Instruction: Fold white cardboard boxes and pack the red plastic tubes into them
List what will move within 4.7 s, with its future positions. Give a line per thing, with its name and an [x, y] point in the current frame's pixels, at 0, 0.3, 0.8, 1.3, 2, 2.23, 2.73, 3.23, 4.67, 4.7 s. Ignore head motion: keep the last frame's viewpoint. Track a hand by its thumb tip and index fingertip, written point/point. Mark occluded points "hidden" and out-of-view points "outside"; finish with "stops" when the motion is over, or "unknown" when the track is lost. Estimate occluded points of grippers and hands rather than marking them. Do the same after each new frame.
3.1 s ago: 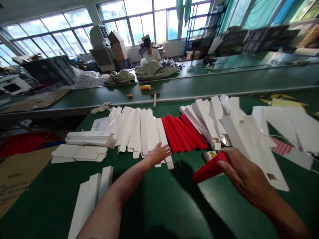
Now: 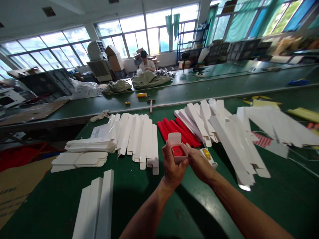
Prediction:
white cardboard box: [177, 151] [179, 147] [178, 151] [179, 147] [179, 149] [178, 152] [182, 152] [184, 154] [175, 151] [176, 151]
left hand: [189, 158]/[167, 141] [179, 154]/[178, 141] [177, 148]/[176, 139] [179, 151]/[178, 136] [178, 152]/[181, 139] [179, 152]/[181, 139] [176, 149]/[183, 138] [180, 151]/[186, 141] [175, 153]/[180, 141] [175, 153]/[180, 141]
right hand: [187, 144]/[176, 143] [187, 142]/[178, 142] [181, 141]/[180, 139] [174, 155]/[178, 139] [171, 153]/[174, 144] [172, 152]/[175, 146] [177, 164]/[176, 147] [215, 157]/[214, 161] unknown

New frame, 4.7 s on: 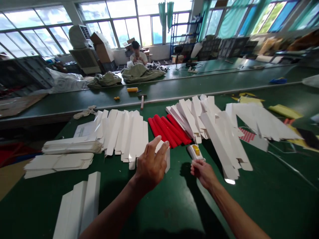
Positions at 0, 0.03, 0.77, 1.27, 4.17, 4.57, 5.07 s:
white cardboard box: [163, 154] [164, 154] [168, 146] [174, 148] hidden hidden [101, 214]
white cardboard box: hidden hidden hidden hidden hidden [206, 97] [200, 98]
left hand: [163, 156]/[168, 142] [164, 156]/[169, 143] [165, 154]/[159, 136] [169, 157]/[166, 140] unknown

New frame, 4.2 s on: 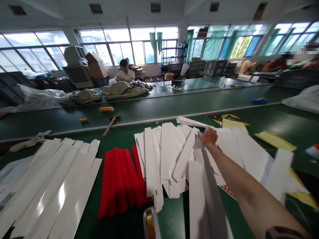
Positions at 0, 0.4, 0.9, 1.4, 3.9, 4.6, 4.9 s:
white cardboard box: hidden [181, 123] [123, 155] outside hidden hidden hidden
red plastic tube bundle: [106, 184] [106, 184] [106, 184] [106, 184] hidden outside outside
right hand: [199, 132]/[206, 128] [176, 121]/[180, 118] [137, 219]/[119, 229] unknown

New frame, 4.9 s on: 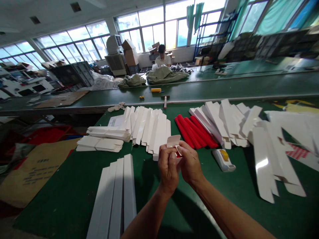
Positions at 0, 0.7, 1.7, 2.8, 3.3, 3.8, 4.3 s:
white cardboard box: [174, 149] [176, 160] [185, 159] [196, 166] [178, 159] [178, 150] [178, 152]
left hand: [172, 154]/[176, 153] [172, 157]/[175, 146] [174, 160]/[182, 150] [176, 161]/[183, 152] [174, 156]/[178, 146] [181, 157]/[171, 138] [183, 161]/[183, 148]
right hand: [178, 147]/[173, 145] [171, 166]/[172, 146] [169, 174]/[166, 153] [231, 165]/[229, 165] [207, 161]/[212, 165] [180, 149]/[182, 156] [180, 153]/[188, 154]

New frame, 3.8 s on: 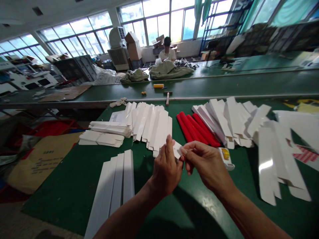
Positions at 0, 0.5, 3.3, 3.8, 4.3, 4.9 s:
white cardboard box: [176, 150] [176, 152] [113, 186] stops
white cardboard box: hidden hidden [196, 175] [166, 159] [143, 156] [165, 151]
red plastic tube bundle: hidden hidden [190, 129] [190, 129] [190, 129] [203, 120]
left hand: [180, 156]/[171, 136] [183, 161]/[183, 147] [207, 188]/[194, 162] [175, 166]/[154, 148] [144, 149]/[138, 148] [171, 150]/[162, 141]
right hand: [180, 149]/[182, 155] [180, 153]/[188, 154] [212, 154]/[197, 160] [170, 180]/[168, 180] [169, 159]/[163, 156] unknown

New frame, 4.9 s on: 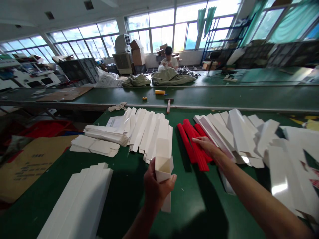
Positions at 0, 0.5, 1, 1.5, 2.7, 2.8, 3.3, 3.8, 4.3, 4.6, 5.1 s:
white cardboard box: [164, 174] [177, 178] [191, 201] [181, 182] [186, 180] [186, 181] [186, 187] [181, 180] [192, 198] [193, 201] [205, 212]
red plastic tube bundle: [215, 142] hidden hidden [187, 191] hidden hidden hidden hidden hidden hidden hidden
left hand: [172, 173]/[162, 159] [189, 186]/[175, 167] [200, 196]/[182, 171] [190, 188]/[167, 165] [186, 189]/[185, 167] [185, 187]/[187, 167] [184, 190]/[192, 174] [185, 194]/[197, 179] [185, 196]/[201, 188] [186, 200]/[205, 194] [197, 205]/[210, 191]

